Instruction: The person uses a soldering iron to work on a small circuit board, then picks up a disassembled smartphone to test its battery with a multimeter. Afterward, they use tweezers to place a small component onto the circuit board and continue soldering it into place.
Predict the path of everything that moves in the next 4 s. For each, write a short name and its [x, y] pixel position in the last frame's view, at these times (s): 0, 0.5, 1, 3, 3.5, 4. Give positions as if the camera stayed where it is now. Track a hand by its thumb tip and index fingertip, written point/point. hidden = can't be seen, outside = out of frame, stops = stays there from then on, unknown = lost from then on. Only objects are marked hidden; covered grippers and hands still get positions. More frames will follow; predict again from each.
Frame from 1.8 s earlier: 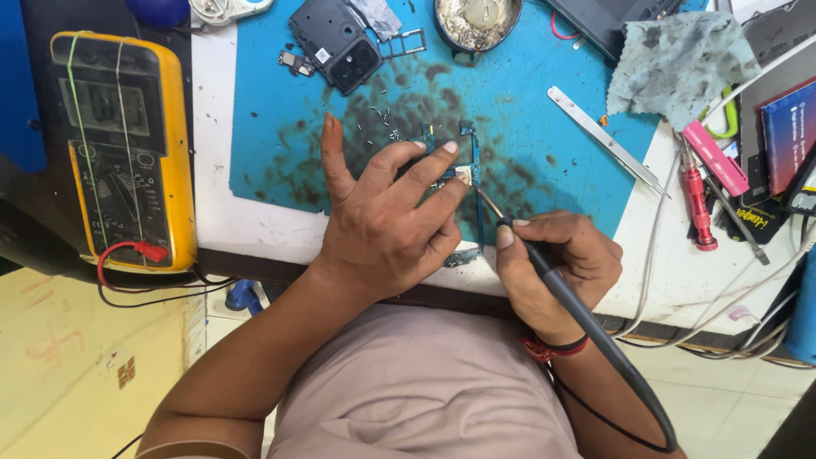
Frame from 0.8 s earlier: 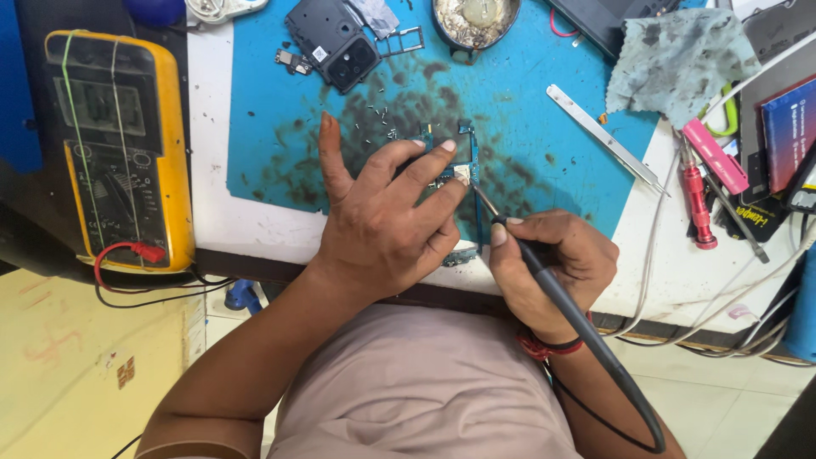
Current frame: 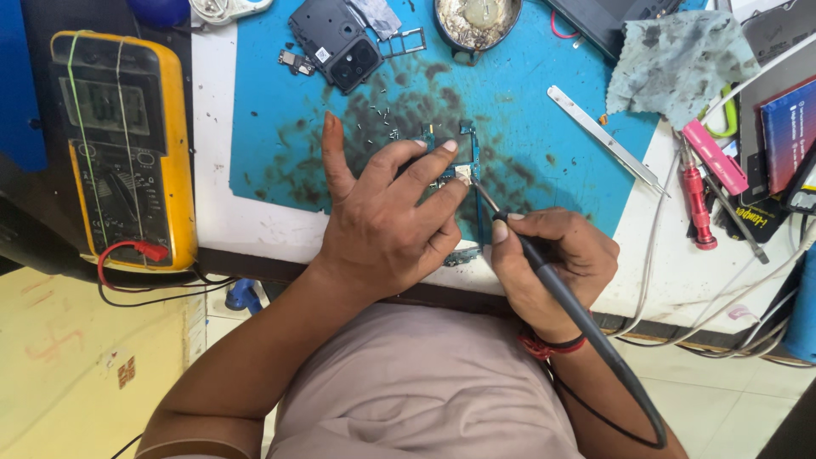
grey soldering iron: [551, 278] [552, 276] [557, 275] [592, 248] [590, 245] [603, 248]
right hand: [503, 224]/[520, 226] [502, 222]/[519, 225] [503, 221]/[520, 222] [553, 181]/[568, 176] [545, 184]/[563, 176] [565, 187]/[578, 163]

